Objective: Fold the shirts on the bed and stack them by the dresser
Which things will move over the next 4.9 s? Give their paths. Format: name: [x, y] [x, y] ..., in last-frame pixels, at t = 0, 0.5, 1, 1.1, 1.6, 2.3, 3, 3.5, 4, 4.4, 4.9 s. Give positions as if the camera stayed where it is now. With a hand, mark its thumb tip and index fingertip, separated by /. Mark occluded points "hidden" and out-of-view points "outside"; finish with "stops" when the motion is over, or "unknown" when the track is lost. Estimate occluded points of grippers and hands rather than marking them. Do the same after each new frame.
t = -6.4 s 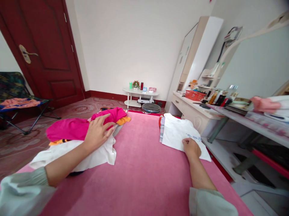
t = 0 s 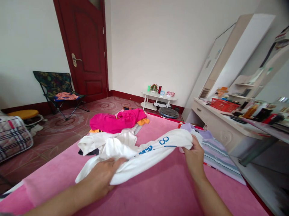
white T-shirt with blue print: [138, 157] [109, 105] [117, 124] [117, 123] [116, 129] stops
lilac and gray striped polo shirt: [214, 153] [214, 153] [214, 153] [214, 153] [201, 146] [156, 155] [157, 160] [167, 156] [159, 172] [155, 174] [155, 173]
right hand: [181, 142]/[183, 134] [148, 87]/[158, 74] [130, 134]/[133, 126] [135, 137]/[135, 130] [217, 153]/[221, 155] [164, 164]/[164, 167] [177, 150]/[181, 153] [219, 141]/[221, 139] [182, 162]/[182, 164] [174, 160]/[172, 153] [178, 154]/[176, 143]

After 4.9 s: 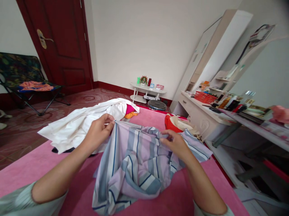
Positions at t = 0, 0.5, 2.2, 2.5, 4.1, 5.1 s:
lilac and gray striped polo shirt: [140, 162] [137, 161] [143, 146] [114, 107] [95, 126] [85, 125]
brown checkered shirt with red trim: [181, 125] [181, 125] [181, 125] [181, 125] [183, 133] [144, 140]
left hand: [116, 123]/[115, 123] [116, 119]/[112, 119] [120, 138]/[124, 134] [71, 99]/[73, 93] [115, 154]/[123, 134] [123, 133]/[128, 124]
right hand: [163, 142]/[162, 133] [149, 179]/[144, 147] [179, 132]/[182, 129] [156, 93]/[160, 90] [193, 132]/[191, 135] [166, 142]/[167, 130]

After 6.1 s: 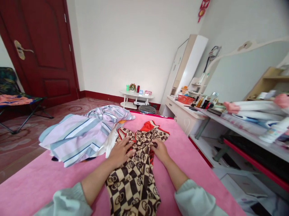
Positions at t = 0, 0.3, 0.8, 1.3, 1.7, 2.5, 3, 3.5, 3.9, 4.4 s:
brown checkered shirt with red trim: [137, 165] [149, 163] [147, 167] [148, 152] [146, 153] [146, 155] [146, 155] [146, 155] [146, 155] [139, 153]
left hand: [135, 151]/[133, 143] [130, 148]/[127, 138] [126, 149]/[128, 149] [138, 127]/[138, 118] [141, 153]/[141, 144] [141, 154]/[141, 145] [141, 154]/[141, 145] [140, 154]/[141, 145] [141, 153]/[141, 145] [167, 199]/[173, 188]
right hand: [154, 146]/[153, 145] [197, 153]/[199, 151] [176, 152]/[180, 147] unknown

